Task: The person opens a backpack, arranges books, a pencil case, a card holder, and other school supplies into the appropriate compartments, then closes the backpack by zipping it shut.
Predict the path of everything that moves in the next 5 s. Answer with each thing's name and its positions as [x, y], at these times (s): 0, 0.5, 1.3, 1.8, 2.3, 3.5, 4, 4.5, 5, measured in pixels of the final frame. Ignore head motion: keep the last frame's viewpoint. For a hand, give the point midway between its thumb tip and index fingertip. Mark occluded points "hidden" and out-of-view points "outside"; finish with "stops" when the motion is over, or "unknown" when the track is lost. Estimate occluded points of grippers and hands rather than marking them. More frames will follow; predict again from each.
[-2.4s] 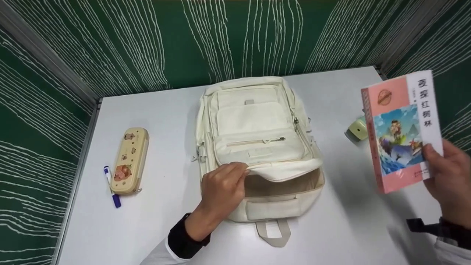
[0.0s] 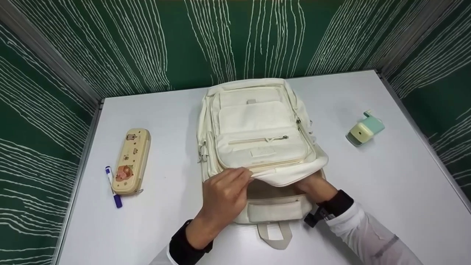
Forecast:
cream backpack: [259, 144] [258, 144] [258, 147] [259, 148] [258, 148] [252, 151] stops
left hand: [261, 173] [262, 175] [262, 182] [262, 196] [257, 209] [231, 207] [263, 224] [246, 217] [232, 210]

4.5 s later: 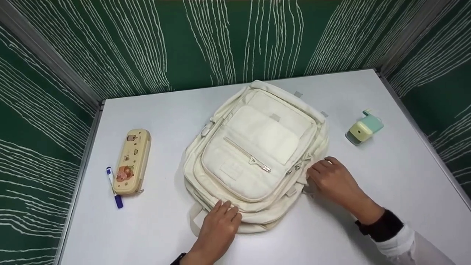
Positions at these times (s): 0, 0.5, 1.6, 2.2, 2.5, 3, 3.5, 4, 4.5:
cream backpack: [255, 151] [254, 150] [255, 142] [257, 134] stops
left hand: [246, 216] [232, 210] [211, 172] [211, 155] [229, 158] [274, 202] [265, 202] [257, 198] [237, 198]
right hand: [324, 170] [331, 157] [318, 178] [314, 170] [314, 170] stops

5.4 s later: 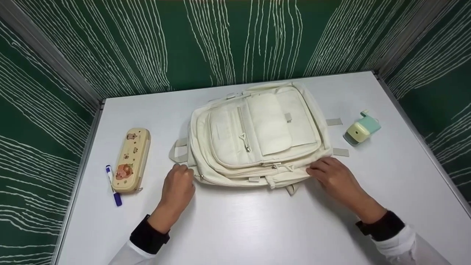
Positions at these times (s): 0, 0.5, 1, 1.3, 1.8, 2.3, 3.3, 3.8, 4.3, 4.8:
cream backpack: [257, 134] [258, 133] [256, 137] [256, 142] [256, 146] [256, 147] [257, 148] [258, 149] [261, 150] [263, 152]
left hand: [198, 176] [194, 169] [205, 194] [219, 208] [241, 221] [260, 226] [248, 221] [223, 209] [213, 195] [196, 182]
right hand: [320, 170] [321, 170] [327, 159] [330, 154] [330, 145] [329, 141] [274, 212] [281, 214] [288, 216] [299, 217]

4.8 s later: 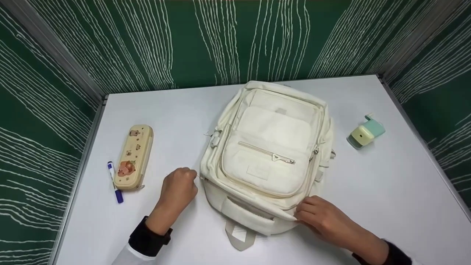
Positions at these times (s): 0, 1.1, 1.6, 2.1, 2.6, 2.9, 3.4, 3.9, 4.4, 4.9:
left hand: [199, 180] [203, 207] [212, 216] [220, 211] [214, 203] [212, 192] [206, 174] [205, 160] [216, 158] [269, 208]
right hand: [303, 219] [319, 199] [323, 190] [279, 209] [276, 207] [276, 207] [275, 209] stops

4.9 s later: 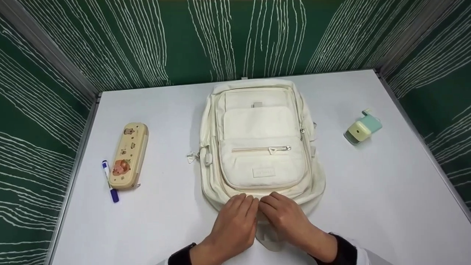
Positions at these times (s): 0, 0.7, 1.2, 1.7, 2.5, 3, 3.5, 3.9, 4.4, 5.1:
left hand: [265, 205] [252, 206] [245, 206] [240, 204] [210, 180] [233, 201] [212, 184] [203, 172] [201, 162] [241, 168]
right hand: [269, 206] [294, 183] [327, 138] [322, 138] [320, 158] [315, 169] [304, 184] [295, 191] [290, 188] [303, 186]

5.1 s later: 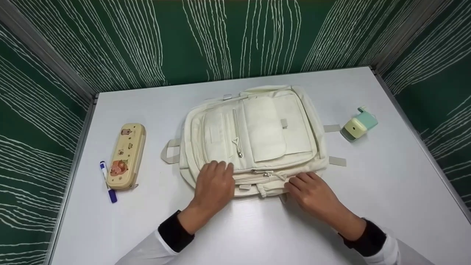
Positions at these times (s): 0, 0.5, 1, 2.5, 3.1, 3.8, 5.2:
left hand: [238, 167] [281, 175] [286, 178] [227, 180] [208, 174] [195, 165] [230, 205]
right hand: [299, 184] [309, 181] [309, 181] [310, 180] [314, 183] [317, 179] [324, 150]

